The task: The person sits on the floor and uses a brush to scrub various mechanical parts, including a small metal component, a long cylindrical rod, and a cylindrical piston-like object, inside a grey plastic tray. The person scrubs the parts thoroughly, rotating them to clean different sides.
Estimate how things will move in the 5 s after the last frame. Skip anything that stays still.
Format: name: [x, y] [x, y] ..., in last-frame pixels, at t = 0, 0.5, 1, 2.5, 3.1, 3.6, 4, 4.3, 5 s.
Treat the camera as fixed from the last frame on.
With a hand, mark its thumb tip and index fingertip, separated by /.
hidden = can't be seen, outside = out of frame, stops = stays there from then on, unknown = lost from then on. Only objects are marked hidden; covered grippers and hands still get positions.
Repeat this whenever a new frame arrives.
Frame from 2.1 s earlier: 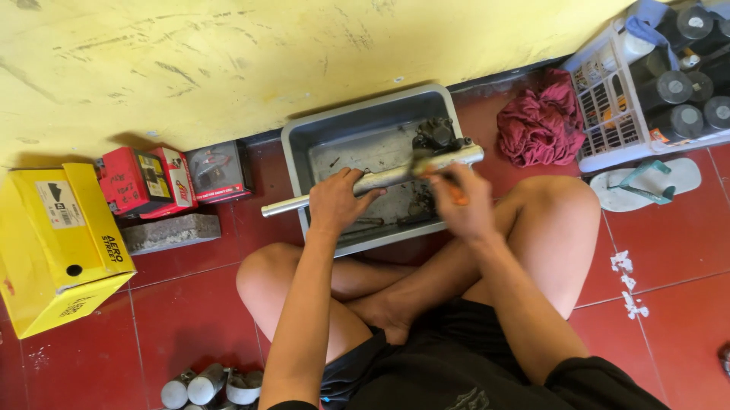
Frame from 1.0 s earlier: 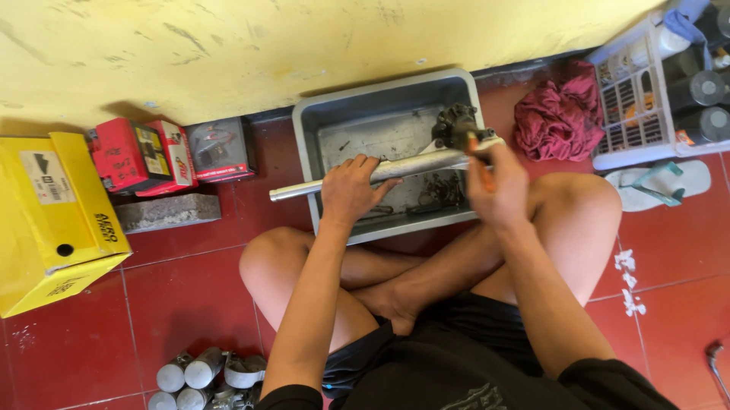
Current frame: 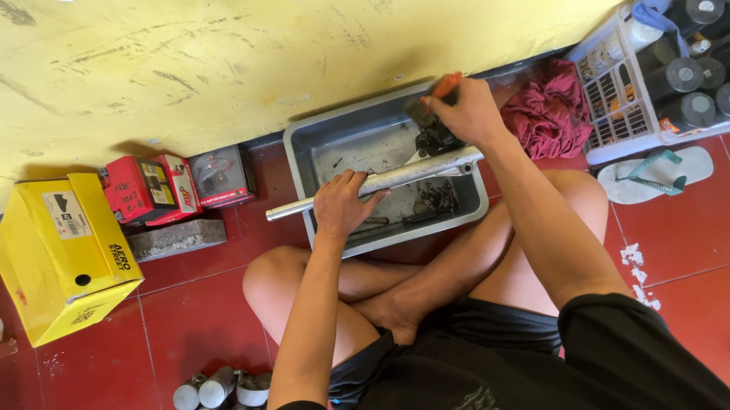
orange-handled paintbrush: [438, 93] [444, 104] [464, 105] [503, 144] [484, 156] [467, 148] [483, 160] [498, 139] [451, 118]
right hand: [425, 98]/[430, 109] [433, 109]/[442, 101] [453, 108]/[451, 100] [501, 141]/[503, 137] [476, 154]/[477, 147] [463, 155]/[464, 150] [480, 157]/[479, 154] [491, 139]/[491, 133] [441, 119]/[440, 110]

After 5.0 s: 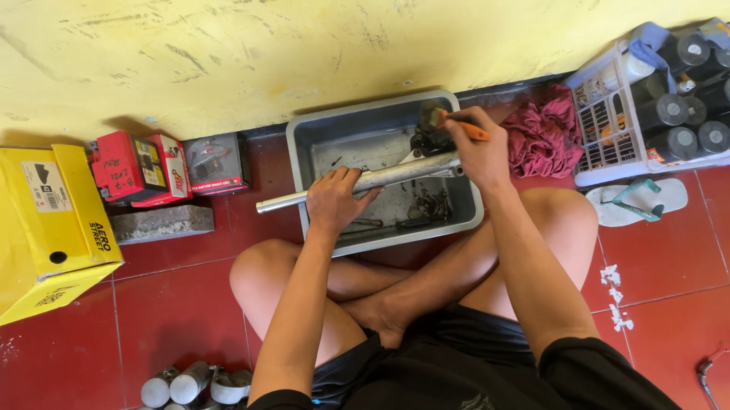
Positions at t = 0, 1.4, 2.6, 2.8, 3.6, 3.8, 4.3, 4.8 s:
orange-handled paintbrush: [456, 125] [449, 163] [384, 169] [396, 153] [445, 120] [449, 124] [423, 151] [436, 139]
silver motorcycle fork leg with black brake caliper: [374, 179] [361, 167] [348, 171] [347, 169] [341, 152] [340, 146] [342, 153] [340, 142]
left hand: [381, 190]/[359, 177] [254, 180]/[266, 196] [252, 174]/[257, 184] [253, 172]/[256, 177] [252, 170]/[246, 157] [258, 168]/[247, 153] [264, 165]/[257, 157] [242, 170]/[247, 162]
right hand: [446, 125]/[446, 116] [432, 183]/[436, 131] [389, 177]/[380, 158] [381, 166]/[386, 143] [416, 113]/[431, 110] [421, 116]/[441, 119] [407, 177]/[432, 153] [413, 159]/[431, 134]

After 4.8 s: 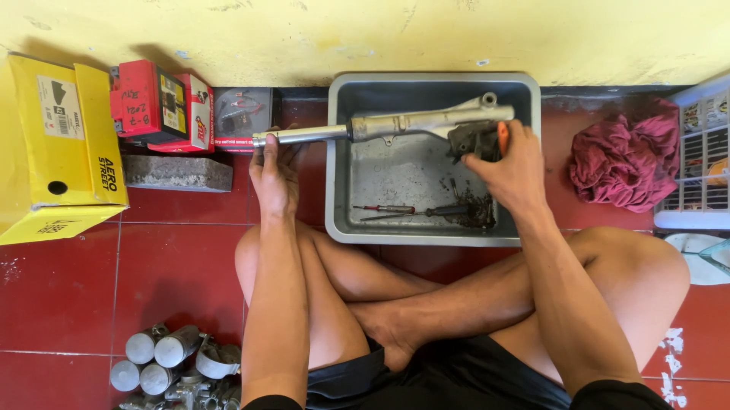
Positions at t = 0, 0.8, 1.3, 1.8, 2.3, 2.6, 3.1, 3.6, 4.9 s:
orange-handled paintbrush: [503, 142] [552, 121] [572, 121] [569, 124] [565, 128] [557, 128] [323, 305] [217, 375] [289, 315]
silver motorcycle fork leg with black brake caliper: [388, 125] [435, 87] [450, 87] [449, 85] [450, 82] [449, 82] hidden hidden [451, 80]
grey metal piston: [176, 347] [176, 347] [176, 347] [176, 347] [176, 347] [176, 347] [176, 347] [176, 347] [224, 302]
left hand: [269, 136]/[277, 128] [313, 85]/[321, 83] [334, 82]/[333, 76] [323, 85]/[316, 82] [324, 84]/[317, 80] [245, 147]/[234, 133] outside [200, 395]/[177, 402] [182, 300]/[218, 282]
right hand: [469, 161]/[498, 135] [508, 127]/[535, 105] [528, 126]/[554, 105] [521, 128]/[555, 109] [521, 123]/[554, 107] [509, 132]/[556, 107] [291, 302]/[283, 308] [198, 373]/[209, 376] [303, 327]/[306, 306]

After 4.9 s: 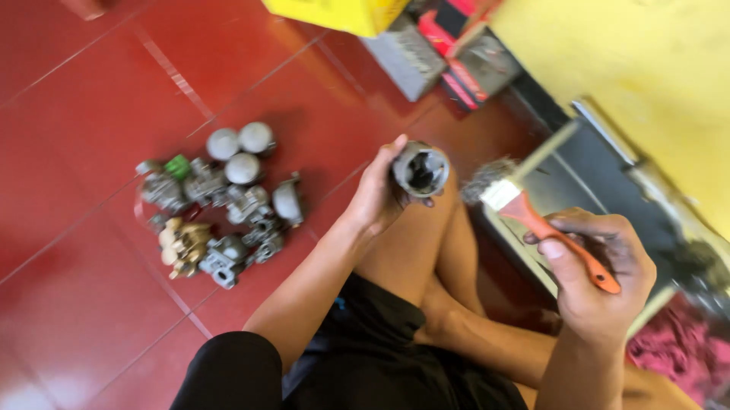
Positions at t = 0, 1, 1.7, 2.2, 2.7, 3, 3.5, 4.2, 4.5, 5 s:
orange-handled paintbrush: [538, 224] [647, 266] [695, 282] [662, 256] [610, 252] [656, 258] [633, 254] outside outside outside
grey metal piston: [419, 170] [584, 194] [582, 184] [594, 237] [586, 237] [589, 239] [585, 240] [654, 246] [674, 254] [662, 251]
left hand: [404, 139]/[431, 153] [600, 165]/[601, 184] [605, 184]/[579, 161] [582, 260]/[618, 226] [578, 257]/[606, 232] [582, 260]/[609, 228] [586, 264]/[609, 231] [550, 191]/[543, 169] [588, 269]/[573, 257] [564, 240]/[556, 229]
right hand: [549, 242]/[566, 230] [644, 278]/[655, 272] [701, 286]/[708, 288] [631, 235]/[638, 235] [591, 236]/[607, 234] [619, 236]/[631, 232] [602, 236]/[613, 227] [696, 253]/[685, 234] [719, 264]/[708, 244] [705, 255]/[691, 237]

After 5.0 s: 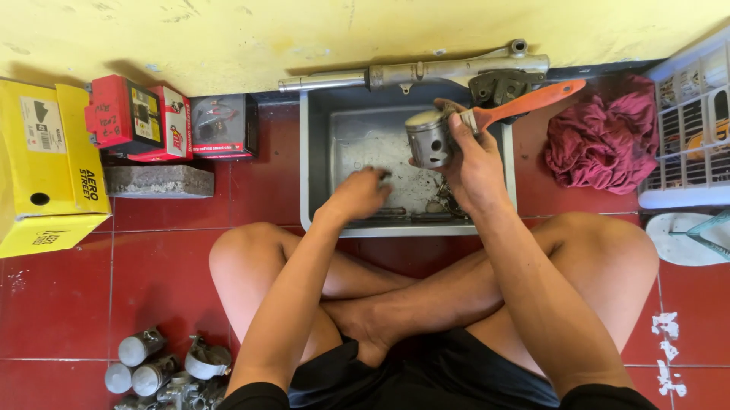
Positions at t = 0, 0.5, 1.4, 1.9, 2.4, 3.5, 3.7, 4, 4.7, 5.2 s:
orange-handled paintbrush: [511, 108] [407, 134] [422, 129] [388, 183] [429, 137] [420, 184] [456, 146] [425, 159] [390, 176] [410, 169]
grey metal piston: [430, 140] [371, 161] [395, 179] [382, 168] [382, 175] [369, 161] [342, 149] [359, 150] [363, 167] [335, 157]
left hand: [390, 186]/[386, 177] [343, 141]/[378, 150] [411, 196]/[397, 159] [400, 192]/[387, 156] [405, 191]/[386, 155] [394, 172]/[376, 141] [318, 129]/[342, 129] [336, 135]/[352, 141] [350, 145]/[357, 148] [315, 138]/[320, 140]
right hand: [452, 115]/[439, 104] [397, 146]/[402, 133] [391, 156]/[400, 145] [374, 190]/[374, 177] [396, 163]/[405, 153] [385, 184]/[386, 177] [411, 156]/[422, 141] [401, 162]/[413, 146] [370, 176]/[380, 167] [396, 170]/[406, 164]

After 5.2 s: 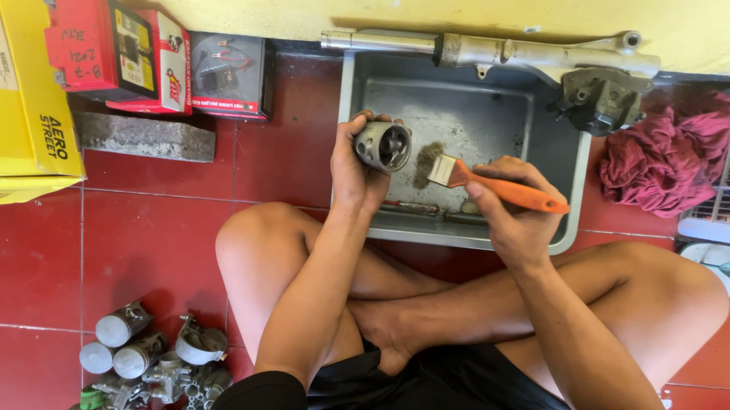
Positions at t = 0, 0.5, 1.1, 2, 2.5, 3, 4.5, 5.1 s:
orange-handled paintbrush: [488, 183] [476, 185] [463, 187] [442, 203] [419, 183] [425, 186] [430, 185] [449, 206]
grey metal piston: [383, 146] [421, 168] [421, 169] [419, 176] [390, 154] [392, 158] [367, 144] [426, 185]
left hand: [363, 119]/[367, 122] [403, 137]/[412, 139] [404, 135]/[419, 140] [418, 144]/[426, 148] [373, 120]/[384, 130] [374, 123]/[385, 133] [348, 109]/[360, 117] [414, 140]/[423, 148]
right hand: [470, 183]/[483, 175] [456, 181]/[470, 174] [433, 184]/[448, 168] [447, 181]/[443, 216] [426, 187]/[429, 210] [439, 186]/[433, 219] [446, 188]/[442, 221] [446, 187]/[444, 223]

